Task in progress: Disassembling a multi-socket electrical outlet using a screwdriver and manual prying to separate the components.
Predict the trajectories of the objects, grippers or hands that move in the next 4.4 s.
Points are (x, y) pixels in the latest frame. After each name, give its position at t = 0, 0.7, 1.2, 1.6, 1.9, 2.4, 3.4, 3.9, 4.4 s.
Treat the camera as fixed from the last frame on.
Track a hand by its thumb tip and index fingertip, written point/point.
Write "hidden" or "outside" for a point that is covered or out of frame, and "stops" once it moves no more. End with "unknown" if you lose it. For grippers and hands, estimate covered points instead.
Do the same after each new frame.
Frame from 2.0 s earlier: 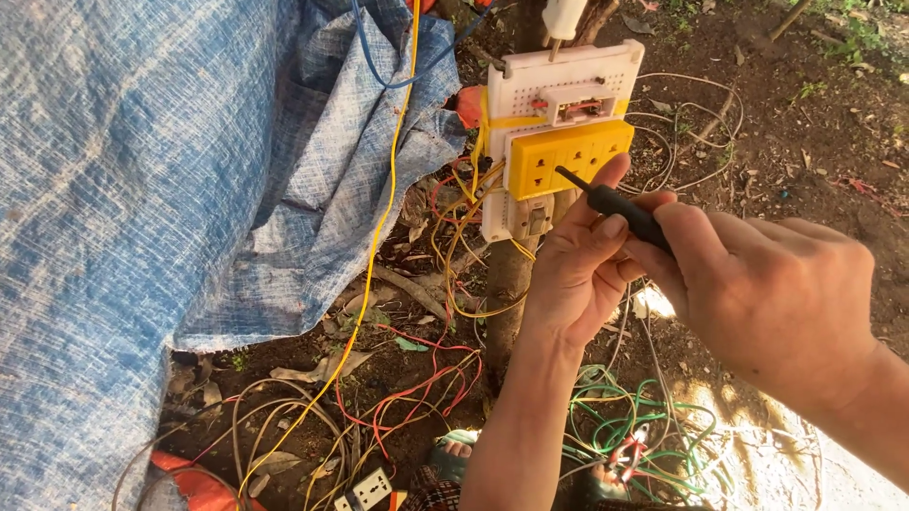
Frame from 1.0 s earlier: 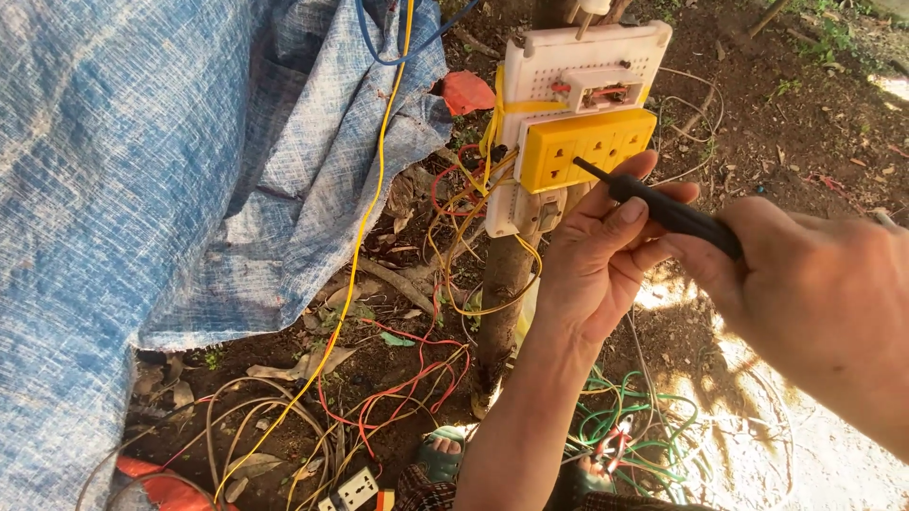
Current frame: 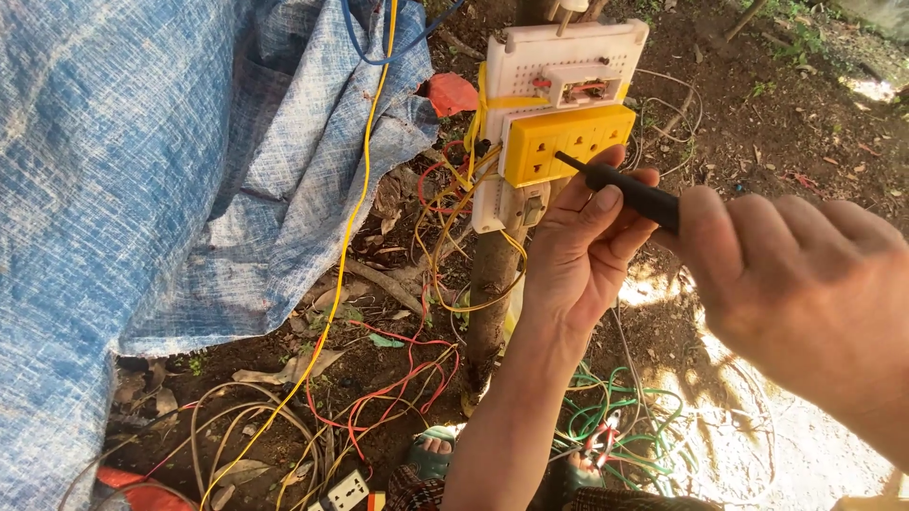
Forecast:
right hand: (681, 209)/(727, 205) (669, 238)/(726, 249) (697, 210)/(732, 210) (678, 232)/(732, 236) (680, 241)/(752, 262) (681, 223)/(720, 212) (693, 194)/(714, 188) (662, 216)/(706, 190) (672, 239)/(732, 216)

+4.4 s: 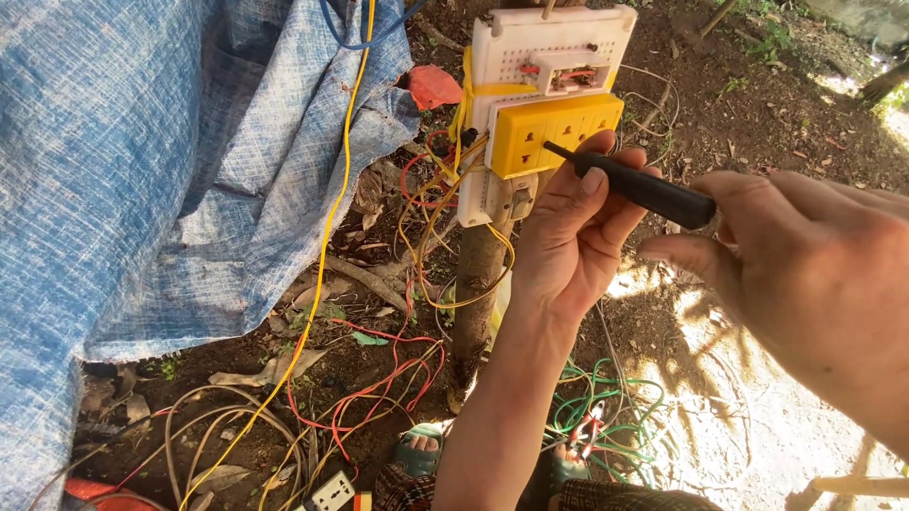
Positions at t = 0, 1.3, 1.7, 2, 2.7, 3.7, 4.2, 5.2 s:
black screwdriver: (632, 183) (633, 182) (629, 185) (630, 184) (624, 180) (647, 172) (661, 171) (696, 169)
left hand: (594, 182)/(603, 139) (599, 183)/(604, 137) (596, 184)/(603, 139) (596, 186)/(603, 137) (586, 180)/(594, 135) (600, 186)/(668, 134) (653, 175)/(720, 145) (632, 168)/(700, 140)
right hand: (658, 229)/(715, 205) (666, 211)/(716, 203) (654, 229)/(705, 201) (647, 202)/(730, 235) (649, 208)/(695, 181) (696, 206)/(703, 174) (729, 183)/(751, 181) (712, 194)/(738, 203)

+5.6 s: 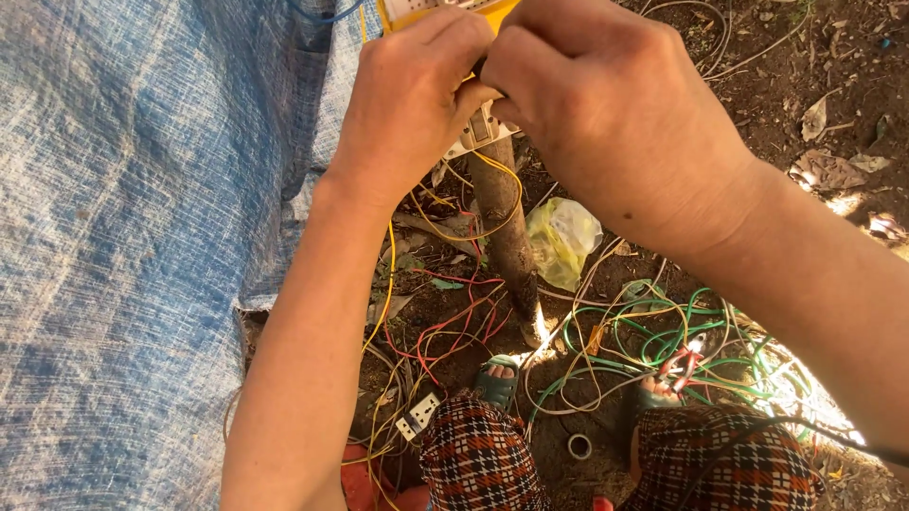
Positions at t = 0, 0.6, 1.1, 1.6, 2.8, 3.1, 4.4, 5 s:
black screwdriver: (480, 67) (477, 69) (490, 80) (485, 89) (527, 61) (550, 76) (550, 83) (537, 87)
left hand: (490, 85)/(487, 51) (503, 73)/(477, 64) (482, 92)/(508, 72) (480, 96)/(518, 62) (524, 105)/(548, 79) (516, 87)/(532, 88) (516, 90)/(534, 65) (501, 88)/(525, 49)
right hand: (503, 86)/(508, 78) (522, 90)/(516, 73) (531, 116)/(518, 100) (524, 125)/(514, 117) (540, 86)/(527, 62) (578, 91)/(618, 65) (573, 103)/(623, 83) (587, 76)/(585, 74)

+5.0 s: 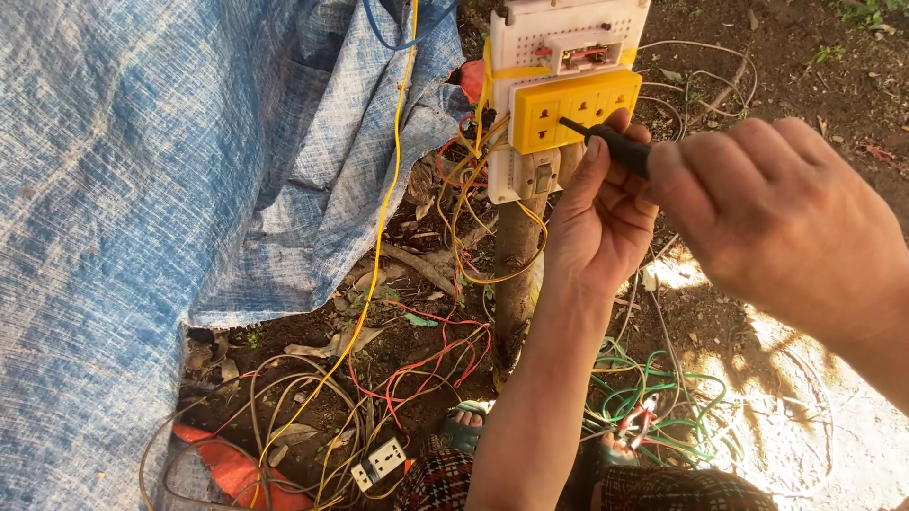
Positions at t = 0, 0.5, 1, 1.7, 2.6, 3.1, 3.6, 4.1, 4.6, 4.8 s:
black screwdriver: (631, 153) (632, 152) (634, 151) (630, 148) (678, 154) (661, 145) (665, 150) (667, 152) (671, 155) (675, 151)
left hand: (594, 147)/(619, 114) (596, 144)/(613, 103) (613, 160)/(627, 117) (623, 169)/(635, 130) (669, 173)/(680, 125) (651, 159)/(673, 118) (647, 155)/(666, 122) (646, 154)/(665, 117) (647, 158)/(666, 121) (652, 160)/(674, 119)
right hand: (688, 154)/(690, 152) (694, 159)/(668, 136) (686, 166)/(674, 154) (660, 206)/(659, 155) (707, 185)/(714, 152) (694, 192)/(700, 163) (708, 179)/(723, 147) (700, 190)/(738, 155) (711, 197)/(742, 161) (708, 189)/(763, 187)

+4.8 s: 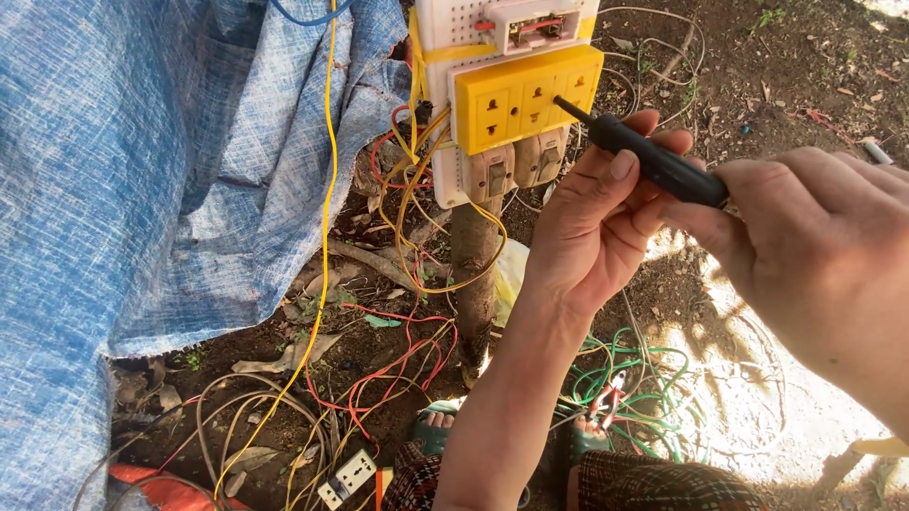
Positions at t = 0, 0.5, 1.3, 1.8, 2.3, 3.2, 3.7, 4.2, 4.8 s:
left hand: (624, 167)/(645, 120) (620, 161)/(640, 116) (626, 166)/(641, 117) (647, 165)/(658, 111) (626, 166)/(644, 119) (627, 159)/(640, 109) (626, 155)/(637, 106) (630, 157)/(637, 99) (625, 154)/(626, 99)
right hand: (680, 194)/(737, 192) (679, 181)/(721, 153) (700, 186)/(749, 188) (707, 178)/(762, 196) (703, 179)/(740, 150) (699, 164)/(755, 149) (702, 159)/(745, 135) (711, 165)/(740, 145) (678, 171)/(751, 153)

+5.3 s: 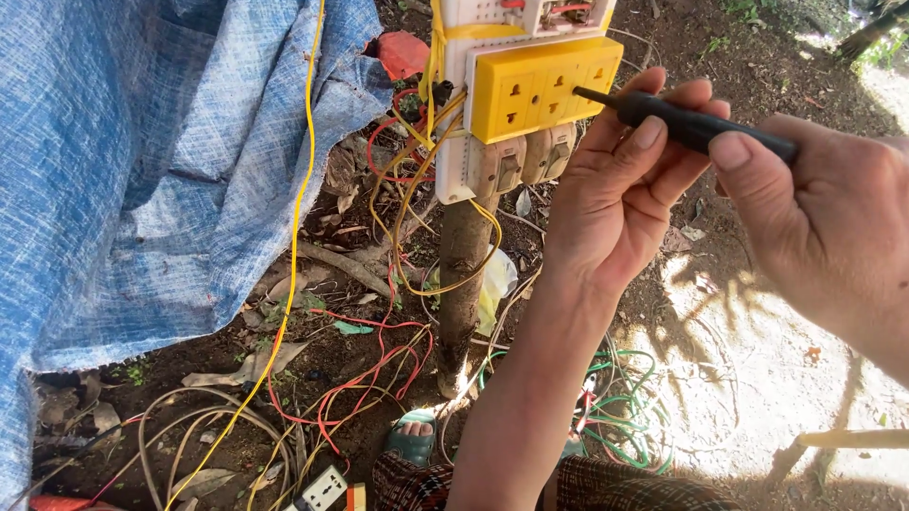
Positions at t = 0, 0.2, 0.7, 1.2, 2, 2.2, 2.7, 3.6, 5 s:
black screwdriver: (685, 125) (684, 132) (675, 130) (671, 125) (671, 131) (671, 126) (666, 124) (668, 133) (710, 189)
left hand: (649, 134)/(653, 74) (646, 136)/(649, 81) (648, 137)/(642, 85) (637, 130)/(635, 75) (629, 129)/(635, 73) (634, 130)/(637, 68) (625, 127)/(629, 69) (625, 134)/(627, 77) (502, 166)/(554, 80)
right hand: (721, 140)/(745, 206) (730, 155)/(757, 160) (720, 152)/(777, 139) (701, 140)/(778, 151) (697, 159)/(754, 181) (709, 143)/(760, 146) (707, 141)/(747, 121) (690, 159)/(727, 205) (724, 218)/(744, 176)

